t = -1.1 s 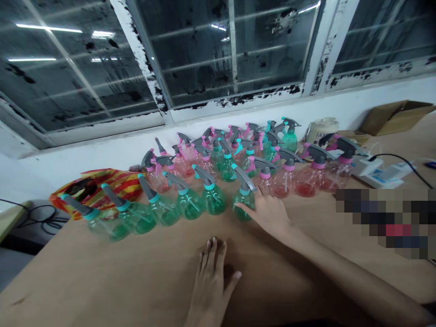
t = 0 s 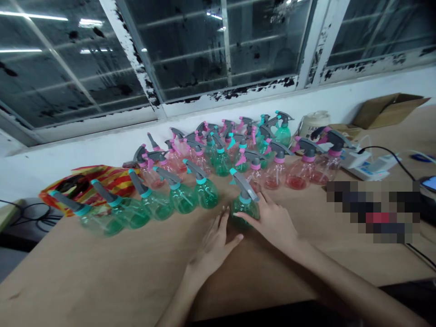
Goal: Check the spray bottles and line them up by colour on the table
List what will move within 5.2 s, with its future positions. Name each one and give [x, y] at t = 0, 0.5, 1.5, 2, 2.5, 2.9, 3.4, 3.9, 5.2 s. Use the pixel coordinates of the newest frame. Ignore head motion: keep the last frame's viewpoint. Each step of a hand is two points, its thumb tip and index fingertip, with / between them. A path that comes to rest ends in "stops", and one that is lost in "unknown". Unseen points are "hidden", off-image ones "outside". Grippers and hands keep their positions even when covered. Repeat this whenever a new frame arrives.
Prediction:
green spray bottle with grey and teal trigger: [244, 203] [264, 235] [263, 243] [259, 247] [254, 243] [254, 245] [249, 237] [250, 241] [250, 237]
left hand: [239, 235]/[229, 209] [274, 262]/[252, 225] [239, 264]/[226, 236] [236, 262]/[226, 236] stops
right hand: [239, 212]/[251, 197] [257, 242]/[262, 201] [252, 237]/[246, 223] [250, 246]/[243, 228] [246, 240]/[238, 216] [247, 238]/[238, 217] [241, 228]/[234, 214] [242, 234]/[237, 226] [239, 228]/[233, 213]

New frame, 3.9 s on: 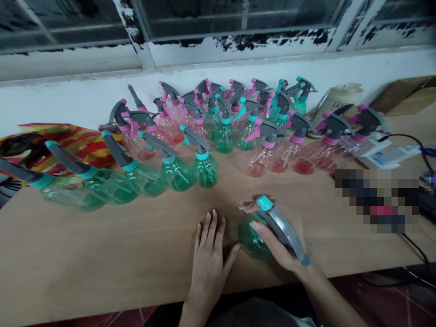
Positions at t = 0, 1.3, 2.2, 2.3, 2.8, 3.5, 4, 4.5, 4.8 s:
green spray bottle with grey and teal trigger: [263, 233] [263, 228] [262, 227] [261, 227] [261, 226] [258, 225] [260, 229] stops
right hand: [251, 224]/[247, 214] [248, 217]/[242, 199] [248, 217]/[241, 195] [248, 216]/[242, 196] [247, 217]/[243, 198] [244, 214]/[239, 198] [244, 216]/[244, 213] [246, 218]/[242, 199] [247, 218]/[241, 200]

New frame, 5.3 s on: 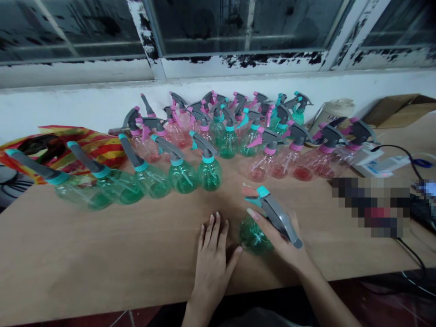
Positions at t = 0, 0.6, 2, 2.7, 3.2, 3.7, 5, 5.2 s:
green spray bottle with grey and teal trigger: [262, 226] [262, 227] [251, 194] [238, 164] stops
pink spray bottle with grey and pink trigger: [264, 158] [264, 158] [264, 158] [264, 158] [264, 158] [262, 160] [263, 227] [261, 231]
left hand: [235, 244]/[229, 221] [235, 244]/[228, 220] [234, 245]/[228, 223] [234, 245]/[228, 223] [233, 244]/[227, 223] [232, 244]/[227, 222] [260, 245]/[246, 212] [263, 253]/[245, 217]
right hand: [253, 214]/[245, 195] [250, 213]/[248, 212] [254, 213]/[262, 194] [238, 174]/[248, 159] [269, 165]/[274, 164] [259, 163]/[269, 152] [254, 243]/[264, 216] [258, 250]/[258, 204]

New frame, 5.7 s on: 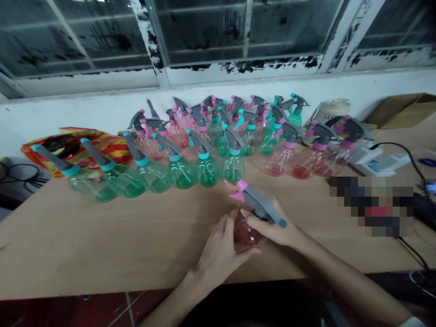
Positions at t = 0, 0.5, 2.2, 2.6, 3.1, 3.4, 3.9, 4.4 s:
pink spray bottle with grey and pink trigger: [250, 223] [255, 203] [253, 183] stops
left hand: [257, 252]/[240, 209] [251, 233]/[246, 193] [233, 222]/[236, 196] stops

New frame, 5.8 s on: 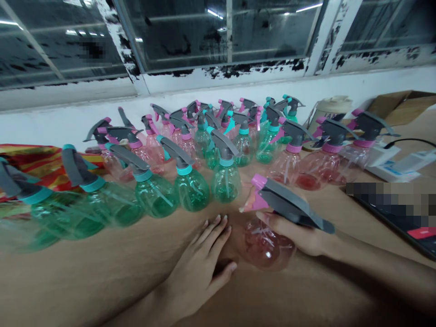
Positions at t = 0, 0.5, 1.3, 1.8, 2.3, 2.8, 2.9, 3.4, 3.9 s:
right hand: [261, 214]/[256, 217] [253, 216]/[260, 220] [255, 214]/[262, 221] [253, 209]/[256, 216] unknown

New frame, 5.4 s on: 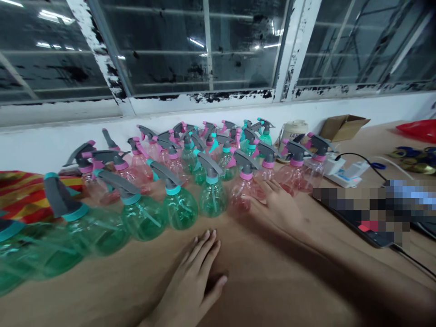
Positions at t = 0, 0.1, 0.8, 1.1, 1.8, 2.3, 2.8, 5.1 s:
pink spray bottle with grey and pink trigger: [264, 171] [264, 171] [264, 171] [263, 173] [284, 219] [282, 254] [280, 252] [255, 228]
right hand: [246, 196]/[251, 178] [245, 195]/[252, 177] [279, 177]/[279, 171] [262, 172]/[271, 166] [282, 228]/[296, 212] [281, 280]/[280, 216] [264, 231]/[273, 240] [240, 211]/[237, 213]

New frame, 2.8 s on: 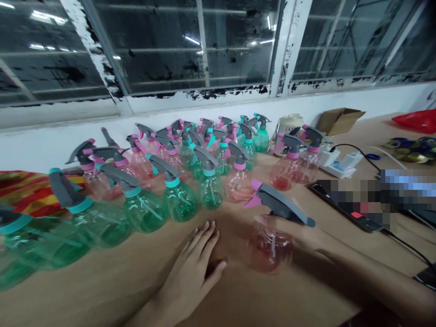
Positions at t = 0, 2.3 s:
pink spray bottle with grey and pink trigger: [271, 233] [246, 209]
right hand: [257, 215]/[266, 224] [235, 198]/[232, 201]

